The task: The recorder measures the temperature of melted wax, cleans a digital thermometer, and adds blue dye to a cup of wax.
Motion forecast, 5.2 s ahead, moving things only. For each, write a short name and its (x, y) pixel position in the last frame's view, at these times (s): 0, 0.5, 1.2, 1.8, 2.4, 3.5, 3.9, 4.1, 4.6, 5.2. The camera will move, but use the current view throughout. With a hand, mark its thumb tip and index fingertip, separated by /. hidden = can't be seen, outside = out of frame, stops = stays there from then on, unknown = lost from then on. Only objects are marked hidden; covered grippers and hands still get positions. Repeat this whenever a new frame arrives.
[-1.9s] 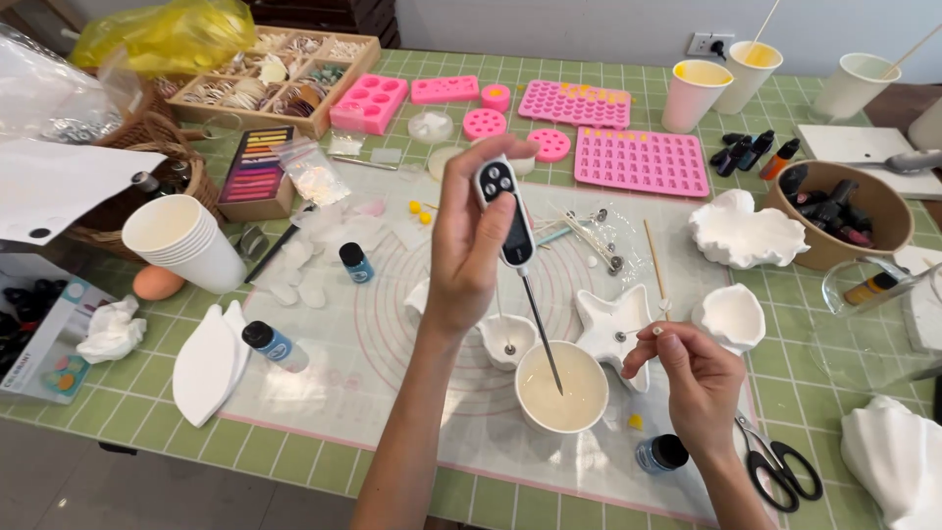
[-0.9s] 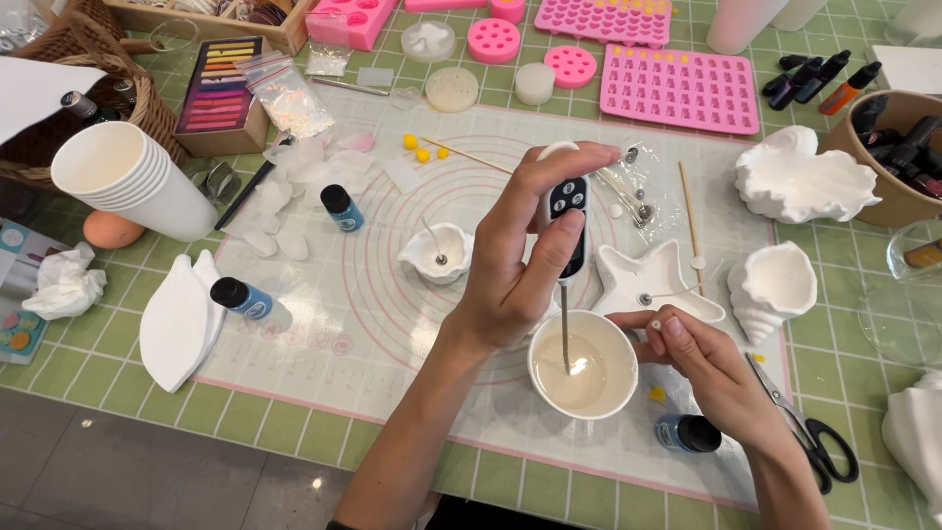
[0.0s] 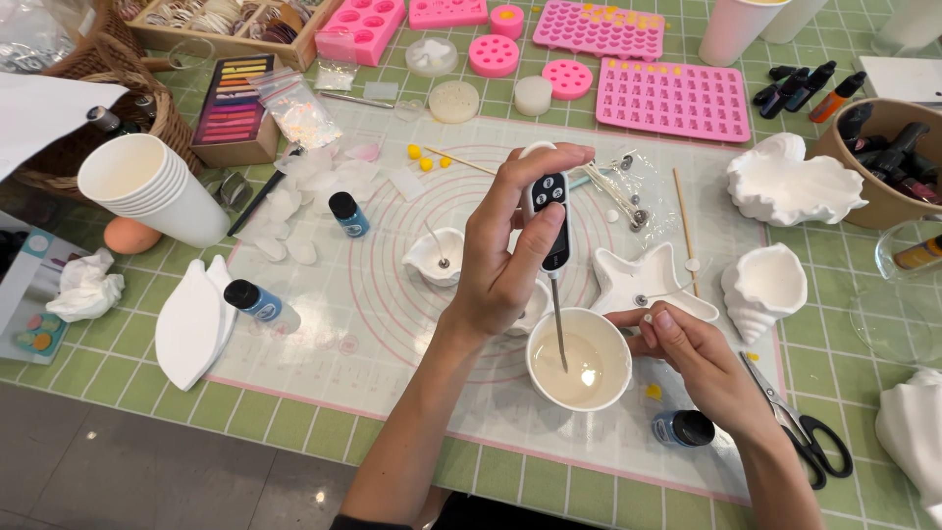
left hand: (554, 212)/(568, 169) (552, 209)/(566, 166) (528, 185)/(558, 131) (516, 183)/(552, 131) (515, 177)/(547, 135) (516, 174)/(548, 125) (516, 175)/(546, 129) (520, 176)/(549, 134) (515, 184)/(547, 141) (518, 190)/(548, 150)
right hand: (660, 314)/(617, 326) (667, 310)/(648, 348) (666, 314)/(654, 349) (666, 313)/(654, 350) (655, 318)/(629, 330) (639, 326)/(622, 322) (637, 327)/(621, 321) (640, 326)/(626, 320) (646, 326)/(635, 322) (651, 324)/(638, 321)

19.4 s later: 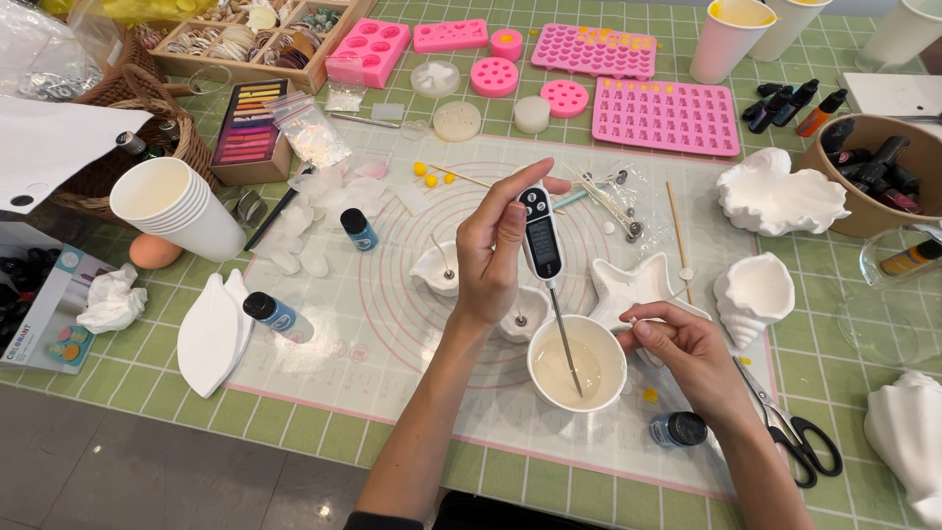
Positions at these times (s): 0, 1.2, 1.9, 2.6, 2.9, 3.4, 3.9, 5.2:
right hand: (641, 326)/(622, 321) (641, 326)/(622, 321) (652, 325)/(641, 327) (649, 348)/(625, 346) (656, 341)/(631, 339) (651, 345)/(629, 351) (661, 361)/(609, 334) (641, 385)/(625, 373)

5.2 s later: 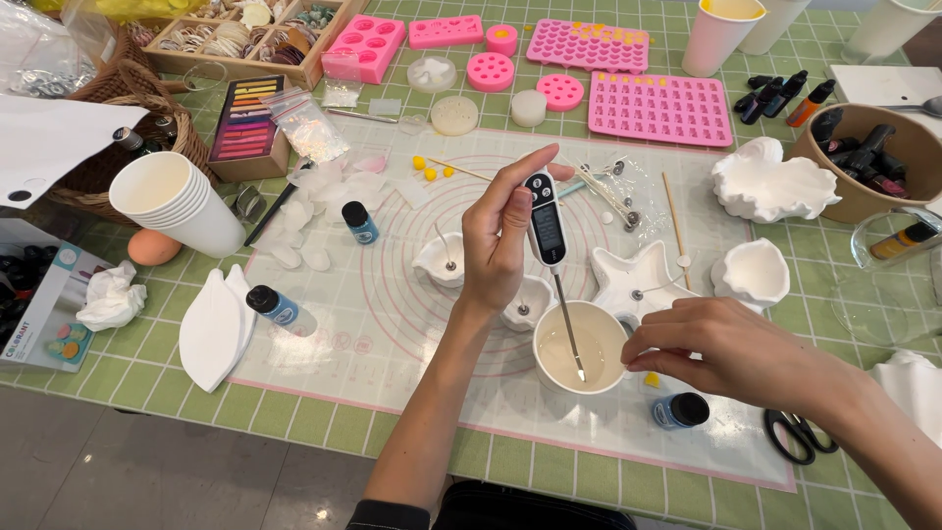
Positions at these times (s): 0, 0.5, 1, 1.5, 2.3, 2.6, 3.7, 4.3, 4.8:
digital probe thermometer: (549, 238) (546, 238) (546, 238) (546, 238) (543, 239) (543, 239) (545, 246) (531, 204) (499, 183)
left hand: (527, 187)/(549, 150) (524, 189)/(547, 150) (524, 188)/(547, 149) (525, 188)/(547, 150) (521, 189)/(544, 151) (522, 189)/(544, 151) (529, 200)/(555, 160) (492, 143)/(523, 104) (455, 118)/(484, 68)
right hand: (638, 372)/(623, 361) (651, 359)/(645, 353) (646, 353)/(638, 355) (636, 379)/(630, 372) (682, 339)/(666, 329) (692, 323)/(687, 335) (691, 327)/(692, 343) (704, 332)/(690, 327) (711, 343)/(701, 345)

